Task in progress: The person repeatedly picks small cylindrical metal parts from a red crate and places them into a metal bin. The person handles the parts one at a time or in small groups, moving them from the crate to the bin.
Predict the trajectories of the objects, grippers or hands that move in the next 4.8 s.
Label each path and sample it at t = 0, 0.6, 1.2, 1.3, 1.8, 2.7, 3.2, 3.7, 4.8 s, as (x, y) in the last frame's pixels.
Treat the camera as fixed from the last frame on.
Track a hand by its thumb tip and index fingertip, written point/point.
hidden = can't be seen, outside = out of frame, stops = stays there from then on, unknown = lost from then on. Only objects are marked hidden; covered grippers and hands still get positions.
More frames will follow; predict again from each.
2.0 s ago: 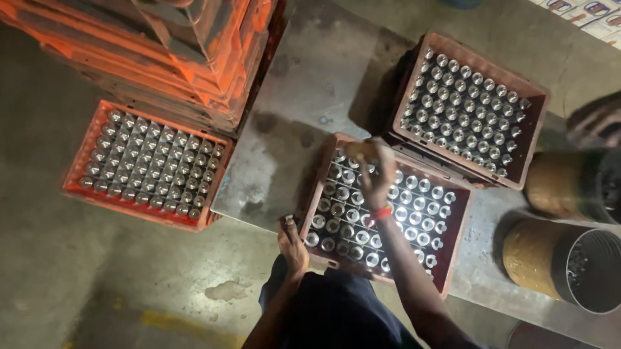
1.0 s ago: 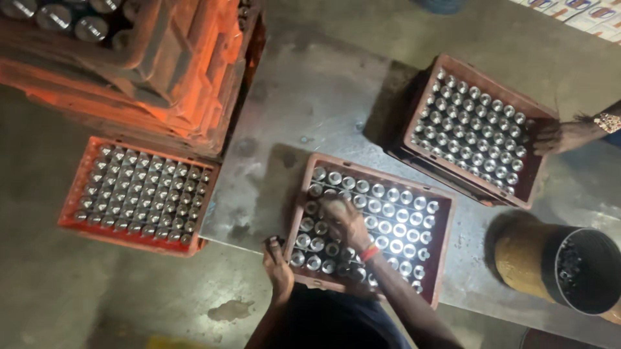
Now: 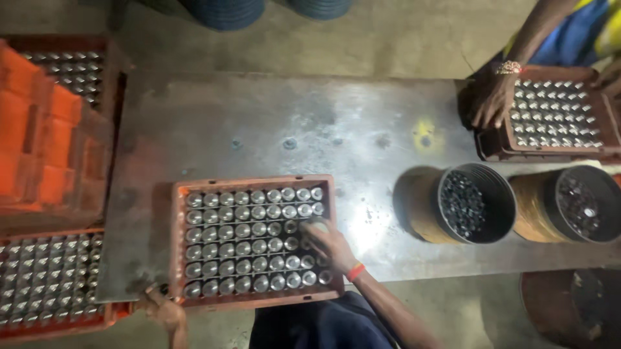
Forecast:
red plastic crate of metal cylinders: (256, 242) (242, 238) (263, 237) (266, 237) (275, 237) (277, 240) (272, 238) stops
cream plastic rod: (316, 229) (464, 194) (456, 212) stops
shiny metal cylinder: hidden hidden (215, 197) (215, 197) (215, 197) (215, 197) (224, 199) (232, 200) (223, 200)
left hand: (149, 283)/(145, 283) (167, 251)/(146, 257) (176, 272)/(151, 273) (173, 272)/(162, 274) (210, 207)/(199, 192) (204, 232)/(203, 239) (216, 213)/(205, 195) (196, 197)/(193, 189) (194, 215)/(196, 213)
right hand: (312, 245)/(304, 226) (446, 194)/(459, 178) (371, 215)/(374, 204) (334, 223)/(337, 211) (228, 209)/(231, 193) (283, 216)/(286, 204) (227, 213)/(227, 196) (249, 190)/(246, 180) (257, 199)/(256, 193)

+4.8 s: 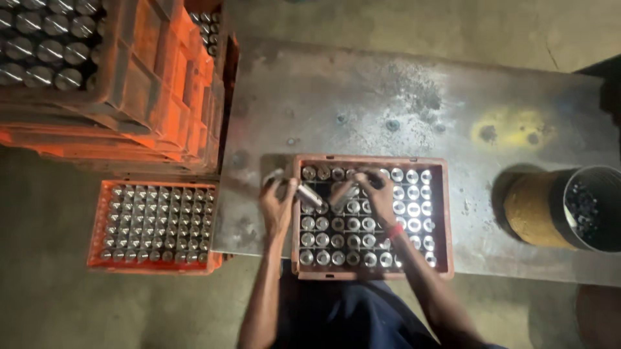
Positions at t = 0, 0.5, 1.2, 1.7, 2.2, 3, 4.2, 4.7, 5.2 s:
shiny metal cylinder: (343, 194) (324, 187) (322, 190) (322, 190) (322, 190) (322, 190) (322, 190) (322, 190) hidden
shiny metal cylinder: hidden hidden (350, 208) (322, 207) (322, 207) (322, 207) (322, 207) (322, 207) hidden
shiny metal cylinder: hidden hidden hidden (323, 224) (352, 222) (323, 224) (323, 224) (323, 224) hidden
left hand: (293, 184)/(292, 182) (311, 206)/(313, 191) (307, 204)/(300, 193) (308, 232)/(303, 218) (298, 221)/(293, 212) (312, 244)/(304, 230) (309, 257)/(307, 256) (314, 263)/(311, 250) (330, 198)/(328, 190)
right hand: (357, 177)/(353, 171) (332, 210)/(329, 191) (351, 198)/(349, 191) (331, 232)/(327, 217) (352, 218)/(351, 212) (321, 260)/(321, 246) (325, 267)/(318, 256) (336, 263)/(336, 247) (353, 199)/(355, 183)

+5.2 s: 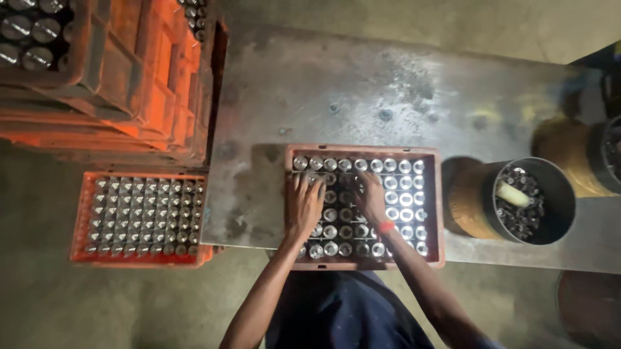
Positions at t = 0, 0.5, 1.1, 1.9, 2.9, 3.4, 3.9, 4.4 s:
shiny metal cylinder: (345, 165) (363, 164) (346, 163) (346, 163) (346, 163) (346, 163) hidden hidden
left hand: (323, 188)/(321, 180) (326, 162)/(318, 156) (325, 182)/(323, 173) (333, 190)/(327, 176) (329, 210)/(326, 194) (331, 217)/(323, 206) (330, 230)/(327, 215) (330, 234)/(323, 222)
right hand: (346, 189)/(349, 173) (374, 159)/(372, 151) (355, 191)/(355, 174) (348, 189)/(356, 176) (348, 211)/(355, 194) (350, 218)/(350, 210) (353, 235)/(355, 213) (351, 238)/(349, 228)

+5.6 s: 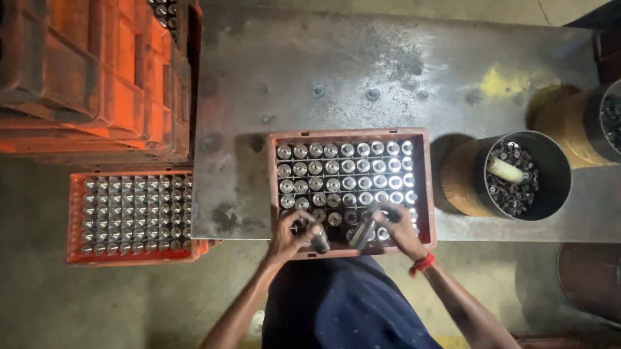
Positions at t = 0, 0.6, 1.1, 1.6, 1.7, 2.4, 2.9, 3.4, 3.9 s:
shiny metal cylinder: hidden hidden hidden hidden hidden (386, 173) (358, 163) hidden hidden
shiny metal cylinder: hidden hidden hidden hidden hidden hidden hidden (394, 180) (358, 181)
left hand: (315, 231)/(315, 225) (316, 220)/(318, 212) (350, 145)/(339, 137) (346, 158)/(341, 140) (340, 163)/(343, 145) (333, 156)/(335, 156) (344, 182)/(336, 173) (327, 173)/(333, 172) (340, 204)/(333, 191)
right hand: (367, 222)/(365, 215) (357, 208)/(359, 203) (358, 149)/(360, 138) (362, 160)/(365, 142) (364, 166)/(362, 148) (388, 159)/(386, 148) (362, 186)/(358, 175) (404, 171)/(392, 168) (368, 205)/(362, 192)

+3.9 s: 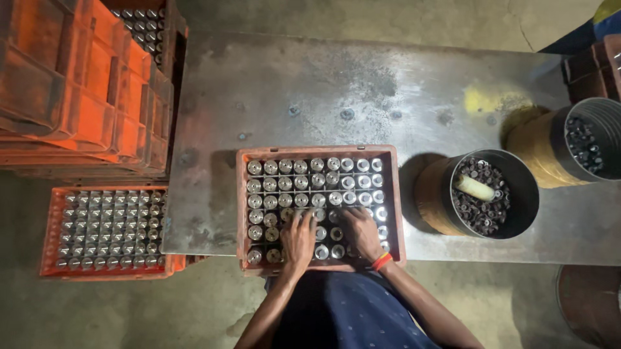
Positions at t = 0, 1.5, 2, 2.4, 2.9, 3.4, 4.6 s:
shiny metal cylinder: hidden (364, 237) (338, 238) hidden hidden hidden hidden
shiny metal cylinder: hidden hidden hidden (372, 247) (356, 252) hidden hidden
left hand: (318, 221)/(311, 209) (306, 229)/(317, 232) (317, 257)/(325, 243) (311, 245)/(319, 241) (321, 255)/(326, 245) (350, 167)/(338, 154) (345, 182)/(332, 173)
right hand: (344, 223)/(339, 210) (358, 233)/(359, 224) (346, 261)/(338, 246) (384, 231)/(374, 224) (355, 249)/(351, 240) (360, 168)/(356, 151) (355, 186)/(354, 172)

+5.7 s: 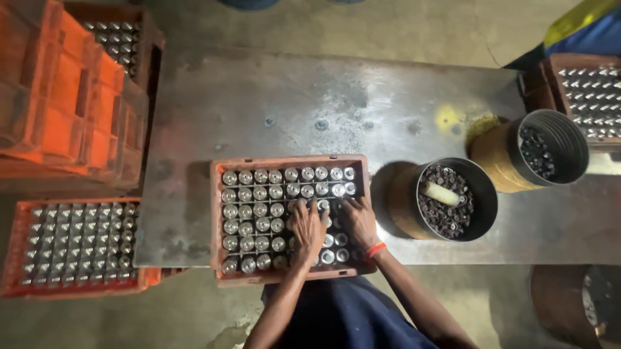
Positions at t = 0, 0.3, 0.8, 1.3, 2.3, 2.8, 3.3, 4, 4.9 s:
left hand: (327, 209)/(316, 200) (322, 203)/(311, 196) (318, 223)/(321, 207) (322, 230)/(312, 220) (320, 245)/(312, 236) (322, 262)/(326, 249) (329, 269)/(328, 260) (338, 255)/(345, 241) (345, 233)/(344, 229)
right hand: (340, 215)/(339, 200) (352, 201)/(352, 193) (346, 226)/(344, 210) (355, 224)/(357, 213) (361, 242)/(358, 232) (346, 270)/(346, 246) (361, 267)/(358, 256) (365, 271)/(350, 262) (355, 269)/(355, 253)

